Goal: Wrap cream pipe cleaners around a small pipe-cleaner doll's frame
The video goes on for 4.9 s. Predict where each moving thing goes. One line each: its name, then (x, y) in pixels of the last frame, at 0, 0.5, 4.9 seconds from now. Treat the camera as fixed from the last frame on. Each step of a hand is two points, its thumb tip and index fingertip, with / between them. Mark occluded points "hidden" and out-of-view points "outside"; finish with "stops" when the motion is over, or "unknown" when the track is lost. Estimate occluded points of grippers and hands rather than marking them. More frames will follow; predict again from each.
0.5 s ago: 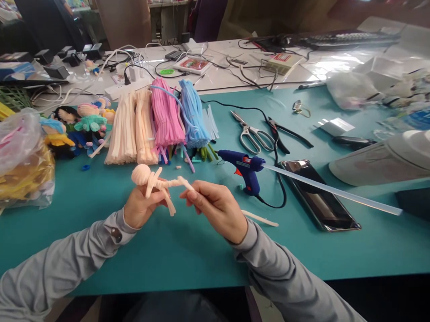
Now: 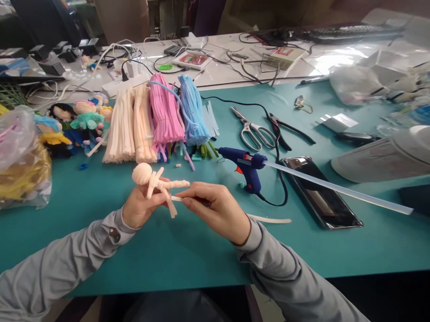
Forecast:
cream pipe-cleaner doll: (153, 181) (156, 184) (133, 233)
long cream pipe cleaner: (228, 213) (231, 211) (180, 174)
right hand: (183, 197)/(175, 200) (181, 202)/(181, 209) (169, 207)/(167, 216)

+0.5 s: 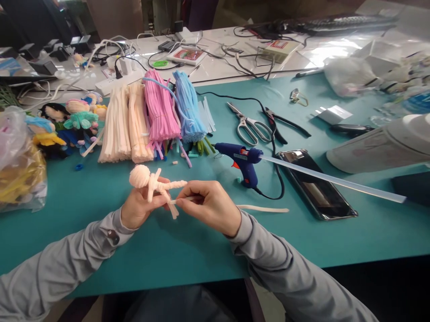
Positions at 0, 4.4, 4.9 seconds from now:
cream pipe-cleaner doll: (153, 182) (129, 232) (134, 222)
long cream pipe cleaner: (228, 206) (175, 170) (181, 173)
right hand: (178, 199)/(179, 206) (165, 204)/(163, 214) (173, 202)/(168, 214)

